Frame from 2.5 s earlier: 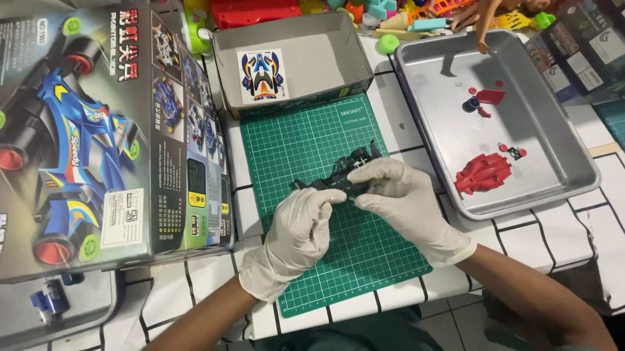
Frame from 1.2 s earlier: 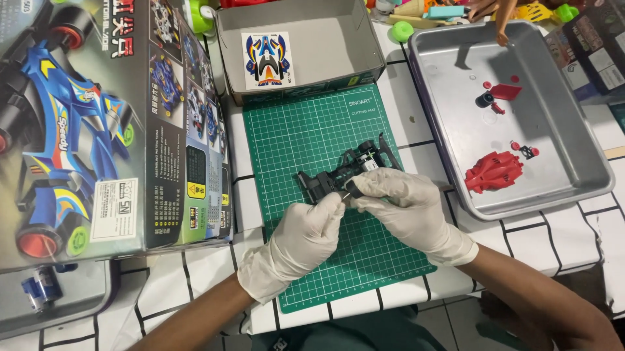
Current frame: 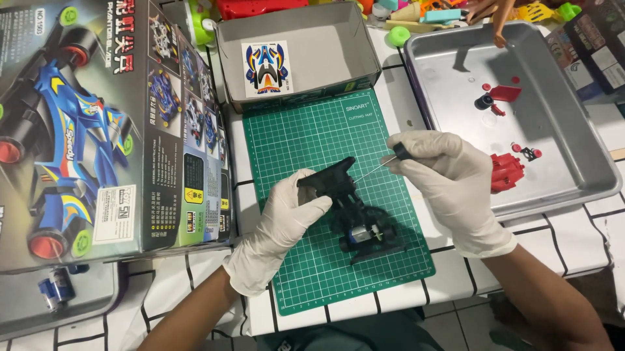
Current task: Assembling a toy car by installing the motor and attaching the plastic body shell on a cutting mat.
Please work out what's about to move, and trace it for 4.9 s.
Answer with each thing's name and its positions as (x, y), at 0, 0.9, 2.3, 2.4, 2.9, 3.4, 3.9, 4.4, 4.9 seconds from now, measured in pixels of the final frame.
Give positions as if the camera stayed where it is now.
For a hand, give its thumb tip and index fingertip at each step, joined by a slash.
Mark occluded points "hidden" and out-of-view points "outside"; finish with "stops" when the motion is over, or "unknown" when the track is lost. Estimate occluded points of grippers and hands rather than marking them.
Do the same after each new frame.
black toy car chassis: (352, 212) (349, 212) (328, 216) (323, 216) (327, 218) (325, 209) (329, 211) (337, 205) (332, 197)
black wheel with metal axle: (400, 152) (388, 163) (360, 186) (357, 188) (360, 194) (359, 183) (353, 191) (368, 189) hidden
left hand: (331, 200)/(326, 186) (330, 199)/(326, 184) (322, 190)/(314, 186) (324, 190)/(316, 186) (324, 195)/(314, 187) (322, 190)/(313, 180) (336, 207)/(323, 214) (335, 195)/(327, 189) (354, 222)/(311, 178)
right hand: (396, 167)/(410, 156) (386, 173)/(393, 162) (352, 197)/(350, 171) (354, 197)/(350, 173) (358, 199)/(354, 178) (356, 192)/(356, 169) (360, 199)/(356, 185) (370, 199)/(374, 176) (374, 219)/(366, 222)

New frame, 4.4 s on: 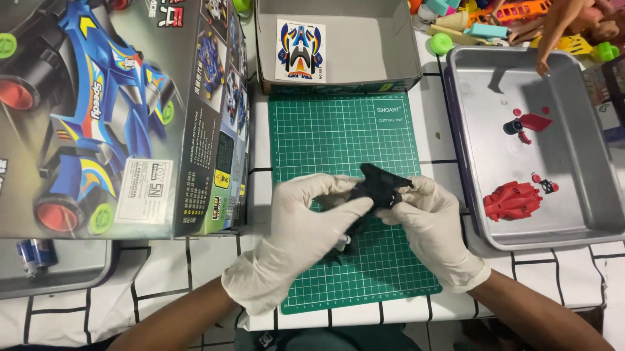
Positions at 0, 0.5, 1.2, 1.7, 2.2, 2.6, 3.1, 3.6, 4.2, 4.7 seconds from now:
black toy car chassis: (363, 210) (347, 197) (350, 204) (355, 206) (356, 215) (358, 217) (360, 215) (364, 214) (359, 201) (342, 209)
black wheel with metal axle: (394, 198) hidden hidden hidden hidden hidden hidden hidden hidden (369, 243)
black wheel: (513, 128) (513, 128) (478, 131) (448, 134) (369, 190) (368, 190) (370, 187) (371, 189) (379, 175) (369, 192)
left hand: (369, 201)/(360, 193) (370, 228)/(333, 176) (366, 240)/(369, 178) (375, 242)/(342, 197) (375, 240)/(355, 193) (380, 232)/(359, 196) (363, 239)/(361, 191) (359, 236)/(360, 193) (371, 249)/(357, 171) (340, 219)/(341, 176)
right hand: (395, 208)/(401, 185) (392, 229)/(382, 230) (512, 125)/(517, 116) (442, 150)/(441, 122) (377, 191)/(367, 187) (378, 192)/(370, 183) (374, 187)/(371, 175) (372, 191)/(370, 179) (384, 182)/(384, 167) (393, 284)/(378, 165)

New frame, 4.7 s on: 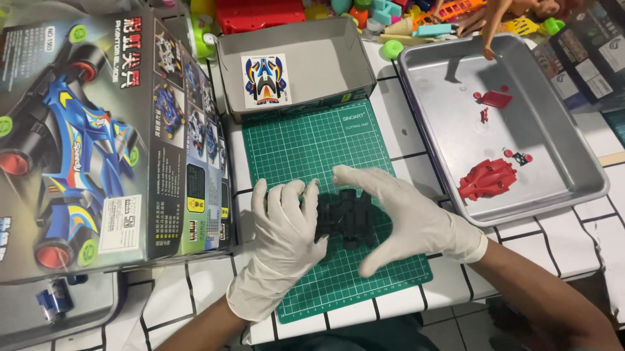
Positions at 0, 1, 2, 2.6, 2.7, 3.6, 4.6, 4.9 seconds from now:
black toy car chassis: (330, 216) (321, 212) (340, 198) stops
black wheel with metal axle: (351, 243) hidden (318, 218) hidden hidden hidden hidden hidden
black wheel: (348, 196) hidden (316, 177) stops
red car body shell: (487, 179) (487, 179) (487, 179) (487, 179) (487, 179) (362, 207) (373, 225) (375, 229)
small red plastic clip: (484, 115) (484, 115) (488, 117) (374, 202) (349, 201) hidden hidden hidden
left hand: (322, 225)/(311, 185) (321, 245)/(310, 189) (404, 241)/(396, 221) (375, 201)/(381, 193) (347, 194)/(357, 185) (337, 217)/(339, 199) (335, 237)/(343, 221) (336, 241)/(343, 230)
right hand: (366, 275)/(337, 169) (361, 264)/(358, 153) (487, 124)/(478, 108) (399, 219)/(391, 203) (458, 185)/(441, 171) (372, 222)/(354, 179) (367, 228)/(358, 206) (369, 234)/(358, 216)

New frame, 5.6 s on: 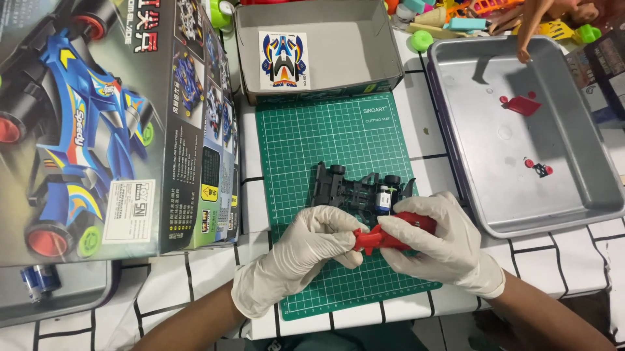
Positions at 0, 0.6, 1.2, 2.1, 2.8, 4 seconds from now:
red car body shell: (394, 232) (394, 225) (396, 227) (390, 219) (397, 219) (399, 230)
left hand: (354, 239)/(361, 230) (354, 234)/(362, 222) (355, 230)/(364, 228) (351, 216)/(354, 209) (358, 224)/(364, 213) (348, 223)/(320, 174)
right hand: (385, 236)/(385, 220) (389, 227)/(386, 205) (391, 235)/(385, 212) (384, 219)/(376, 200) (386, 220)/(383, 204) (398, 257)/(396, 208)

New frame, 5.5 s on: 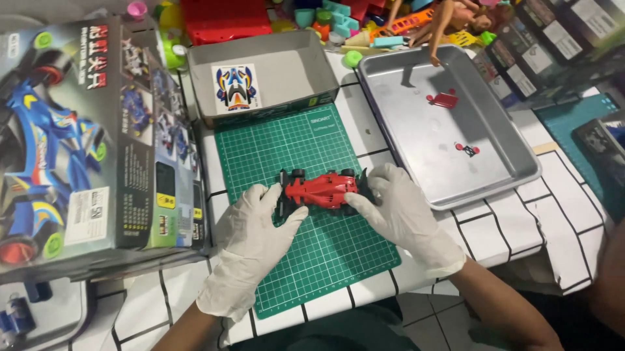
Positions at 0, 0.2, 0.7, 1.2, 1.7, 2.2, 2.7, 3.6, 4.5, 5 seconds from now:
black toy car chassis: (322, 193) (328, 180) (338, 182) (329, 199) (292, 164) (302, 174) (306, 175) (301, 172) (316, 183) (308, 182)
red car body shell: (321, 190) (328, 177) (332, 197) (325, 210) (299, 175) (304, 182) (297, 190) (294, 187) (301, 191) (305, 194)
small black body latch: (469, 151) (469, 151) (469, 151) (469, 151) hidden hidden hidden (296, 177) hidden hidden
left hand: (309, 217)/(280, 191) (304, 205)/(291, 190) (352, 221)/(344, 163) (335, 218)/(332, 185) (300, 178)/(300, 167) (311, 191)/(300, 159) (311, 194)/(298, 159) (305, 193)/(294, 159) (311, 190)/(299, 167) (308, 202)/(295, 170)
right hand: (347, 200)/(365, 191) (349, 177)/(362, 161) (337, 208)/(342, 146) (333, 211)/(327, 187) (474, 145)/(474, 138) (419, 146)/(421, 134) (311, 178)/(309, 166) (320, 176)/(315, 182) (326, 187)/(315, 183) (335, 210)/(339, 129)

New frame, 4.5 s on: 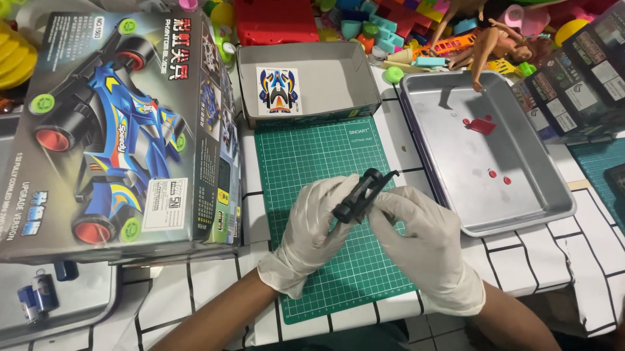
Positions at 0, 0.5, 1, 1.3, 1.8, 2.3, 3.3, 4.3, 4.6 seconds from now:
black toy car chassis: (361, 197) (357, 196) (363, 217) (340, 182) (344, 191) (342, 191) (363, 205) (366, 214) (361, 211)
red car body shell: (354, 205) (358, 208) (347, 198) (341, 193) (343, 197) (344, 198) (366, 220) (371, 225) (367, 222)
red rear spoiler: (481, 126) (481, 126) (481, 126) (481, 126) (480, 127) (412, 170) (384, 226) stops
left hand: (360, 204)/(352, 179) (360, 216)/(351, 183) (359, 231)/(361, 197) (353, 188)/(348, 177) (349, 190)/(350, 176) (350, 196)/(350, 168) (370, 232)/(365, 180) (370, 230)/(368, 189) (372, 228)/(365, 189)
right hand: (376, 202)/(370, 198) (388, 228)/(411, 150) (363, 228)/(369, 192) (450, 125)/(447, 104) (487, 127)/(494, 117) (426, 172)/(419, 160) (392, 220)/(392, 209) (391, 221)/(392, 212) (390, 231)/(389, 210)

